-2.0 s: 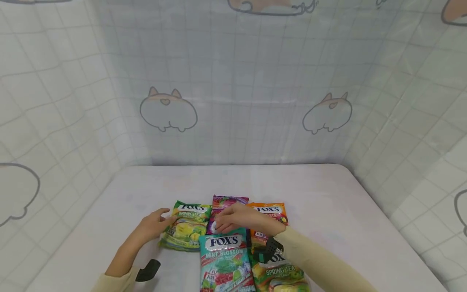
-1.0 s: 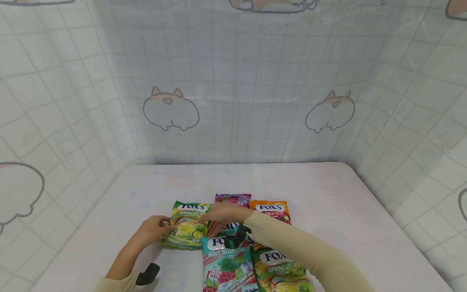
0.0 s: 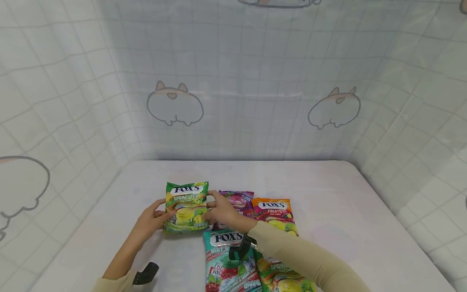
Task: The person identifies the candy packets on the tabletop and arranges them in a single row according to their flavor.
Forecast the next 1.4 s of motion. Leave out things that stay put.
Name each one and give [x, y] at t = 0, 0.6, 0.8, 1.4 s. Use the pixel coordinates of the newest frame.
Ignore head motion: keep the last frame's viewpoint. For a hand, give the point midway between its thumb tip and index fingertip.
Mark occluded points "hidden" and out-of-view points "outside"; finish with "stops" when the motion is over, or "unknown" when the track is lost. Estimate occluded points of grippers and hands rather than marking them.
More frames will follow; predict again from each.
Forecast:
green Fox's Spring Tea candy packet: [187, 208] [188, 200] [186, 198] [170, 188]
left hand: [164, 207] [164, 199] [162, 196] [145, 189]
right hand: [195, 206] [197, 198] [194, 197] [176, 189]

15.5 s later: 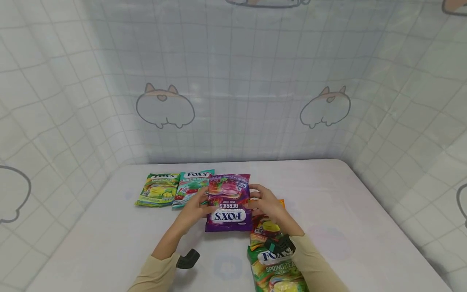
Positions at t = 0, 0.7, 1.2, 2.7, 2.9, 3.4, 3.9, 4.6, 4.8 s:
purple Fox's Berries candy packet: [228, 203] [231, 203] [232, 203] [233, 191] [232, 186] [232, 183] [231, 183] [232, 189] [228, 188]
left hand: [206, 197] [205, 196] [205, 196] [209, 187] [208, 184] [209, 181] [210, 183] [209, 183] [214, 187]
right hand: [239, 196] [240, 197] [240, 196] [240, 188] [238, 184] [237, 184] [237, 184] [239, 184] [241, 185]

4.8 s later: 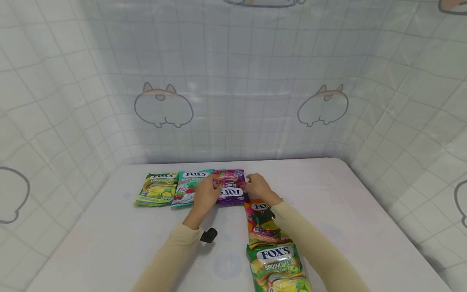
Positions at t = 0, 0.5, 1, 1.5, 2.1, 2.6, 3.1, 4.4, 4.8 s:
orange Fox's Fruits candy packet: [266, 223] [266, 223] [268, 222] [269, 220] [260, 208] [249, 204] [247, 201] [247, 204] [248, 206]
left hand: [213, 186] [238, 214] [245, 221] [249, 221] [237, 205] [225, 200] [222, 197] [221, 199] [223, 201]
right hand: [240, 184] [255, 193] [275, 211] [276, 219] [270, 204] [260, 201] [258, 196] [258, 199] [260, 200]

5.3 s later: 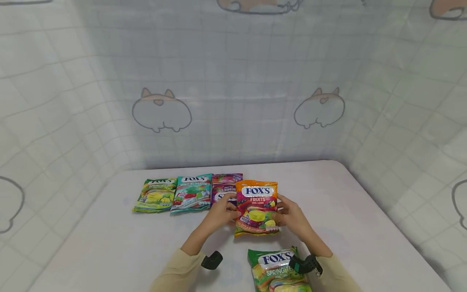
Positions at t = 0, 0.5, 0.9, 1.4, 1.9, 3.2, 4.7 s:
orange Fox's Fruits candy packet: [257, 208] [260, 195] [260, 191] stops
left hand: [233, 206] [238, 196] [239, 191] [238, 188] [238, 185] [240, 243] [246, 265]
right hand: [267, 205] [269, 193] [270, 187] [267, 185] [266, 186] [272, 223] [288, 267]

